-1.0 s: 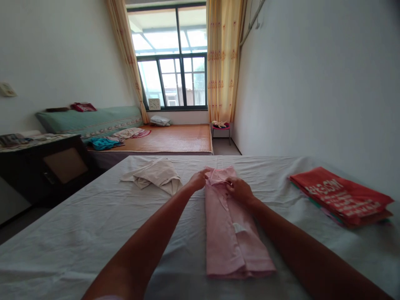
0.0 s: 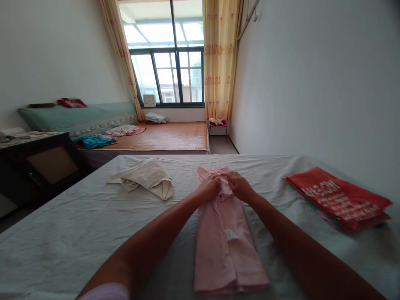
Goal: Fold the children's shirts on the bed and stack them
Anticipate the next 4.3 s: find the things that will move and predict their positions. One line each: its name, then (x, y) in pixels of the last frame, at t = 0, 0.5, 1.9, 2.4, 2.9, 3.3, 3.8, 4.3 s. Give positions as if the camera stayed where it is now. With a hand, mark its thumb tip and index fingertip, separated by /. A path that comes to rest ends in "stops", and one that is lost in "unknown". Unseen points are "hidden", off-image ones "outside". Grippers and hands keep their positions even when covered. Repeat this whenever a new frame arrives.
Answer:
pink shirt: (225, 225) (225, 230) (218, 200) (222, 200) (219, 198) (218, 200) (216, 198) (212, 201)
left hand: (217, 180)/(221, 177) (221, 195)/(219, 183) (201, 175)/(203, 178) (203, 188)/(207, 176) (210, 192)/(210, 182) (203, 192)/(204, 181) stops
right hand: (230, 178)/(225, 176) (226, 189)/(223, 180) (231, 173)/(229, 180) (231, 181)/(228, 171) (220, 186)/(220, 178) (228, 191)/(224, 180) (223, 191)/(227, 180) unknown

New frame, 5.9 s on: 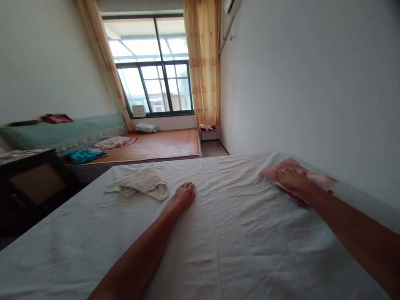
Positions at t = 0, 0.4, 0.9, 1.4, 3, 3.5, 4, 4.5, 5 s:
white T-shirt with cartoon cat print: (141, 182) (138, 183) (139, 184) (140, 183) (216, 179) (217, 193) (215, 195) (205, 208) (205, 212)
left hand: (194, 191)/(195, 186) (156, 193)/(156, 190) (142, 192)/(147, 187) (150, 183)/(153, 181) (173, 194)/(174, 188) (173, 198)/(185, 188) (162, 197)/(168, 198) (154, 226)/(160, 221) (175, 193)/(175, 190)
right hand: (270, 176)/(270, 172) (214, 199)/(208, 193) (202, 205)/(195, 203) (202, 202)/(196, 199) unknown

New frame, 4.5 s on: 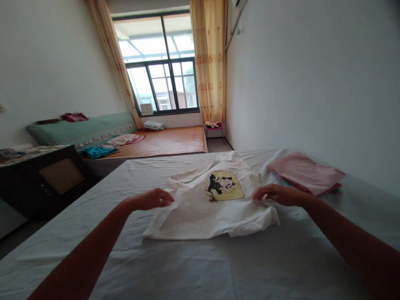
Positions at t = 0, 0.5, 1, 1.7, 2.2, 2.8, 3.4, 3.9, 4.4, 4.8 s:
left hand: (169, 208)/(174, 205) (186, 183)/(185, 181) (179, 168)/(178, 166) (172, 190)/(175, 181) (160, 190)/(164, 188) (210, 224)/(224, 215) (243, 238)/(246, 239) (164, 182)/(166, 180) (175, 171)/(171, 164) (174, 158)/(172, 154)
right hand: (268, 202)/(256, 202) (257, 193)/(249, 193) (256, 192)/(248, 193) (258, 189)/(253, 188) (265, 186)/(263, 182) (263, 194)/(264, 188) (269, 197)/(269, 199) (254, 177)/(252, 172) (235, 164)/(239, 162) (238, 148)/(239, 143)

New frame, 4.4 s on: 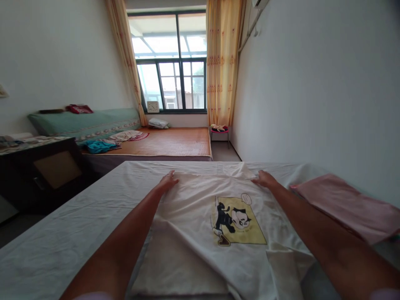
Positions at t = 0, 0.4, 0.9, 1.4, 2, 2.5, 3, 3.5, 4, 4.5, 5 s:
white T-shirt with cartoon cat print: (219, 227) (221, 219) (222, 219) (221, 219) (232, 225) (229, 203) (225, 197) (231, 220) (232, 219) (229, 219) (226, 219)
left hand: (178, 180)/(174, 171) (178, 166)/(177, 160) (195, 182)/(193, 175) (205, 216)/(211, 203) (162, 298)/(179, 285) (173, 210)/(171, 208) (180, 210)/(181, 200) (158, 230)/(164, 225) (197, 213)/(199, 212) (240, 215)/(247, 214) (254, 225)/(265, 224)
right hand: (250, 180)/(254, 177) (254, 161)/(255, 155) (243, 181)/(241, 175) (250, 204)/(243, 194) (312, 268)/(291, 245) (291, 201)/(280, 201) (286, 207)/(282, 198) (317, 246)/(303, 234) (298, 222)/(288, 221) (299, 225)/(289, 223) (284, 227)/(271, 229)

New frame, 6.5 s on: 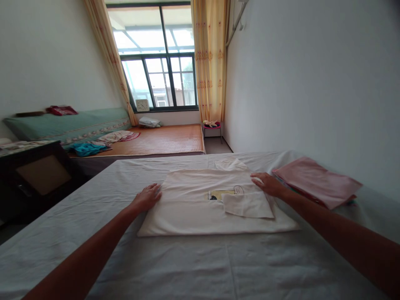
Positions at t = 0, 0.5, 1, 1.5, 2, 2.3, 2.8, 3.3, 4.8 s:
white T-shirt with cartoon cat print: (212, 202) (212, 204) (214, 199) (215, 208) (215, 207) (214, 207) (213, 209) (210, 210) (235, 209)
left hand: (161, 193)/(161, 185) (174, 174)/(177, 169) (164, 179)/(167, 179) (162, 198)/(173, 196) (230, 193)/(227, 182) (224, 193)/(222, 181) (242, 205)/(240, 194) (200, 194)/(194, 186) (199, 195)/(198, 190)
right hand: (252, 181)/(249, 178) (236, 166)/(239, 164) (251, 168)/(247, 168) (260, 203)/(255, 203) (263, 199)/(253, 200) (262, 195)/(260, 185) (244, 209)/(238, 195) unknown

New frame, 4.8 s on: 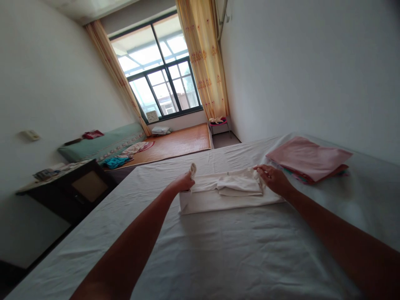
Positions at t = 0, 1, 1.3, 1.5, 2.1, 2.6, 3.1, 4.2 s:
white T-shirt with cartoon cat print: (225, 190) (227, 188) (201, 190) (210, 189) (218, 191) (214, 191) (212, 193) (211, 189)
left hand: (195, 183)/(195, 179) (197, 186)/(195, 187) (176, 180)/(174, 178) (197, 174)/(194, 166) (225, 172)/(225, 170) (204, 182)/(207, 177) (206, 192)/(212, 184) (199, 186)/(203, 179)
right hand: (259, 171)/(253, 170) (262, 174)/(256, 172) (261, 174)/(255, 172) (259, 176)/(253, 174) (260, 178)/(254, 178) (251, 178)/(247, 176) (208, 185)/(208, 179) (216, 180)/(222, 164)

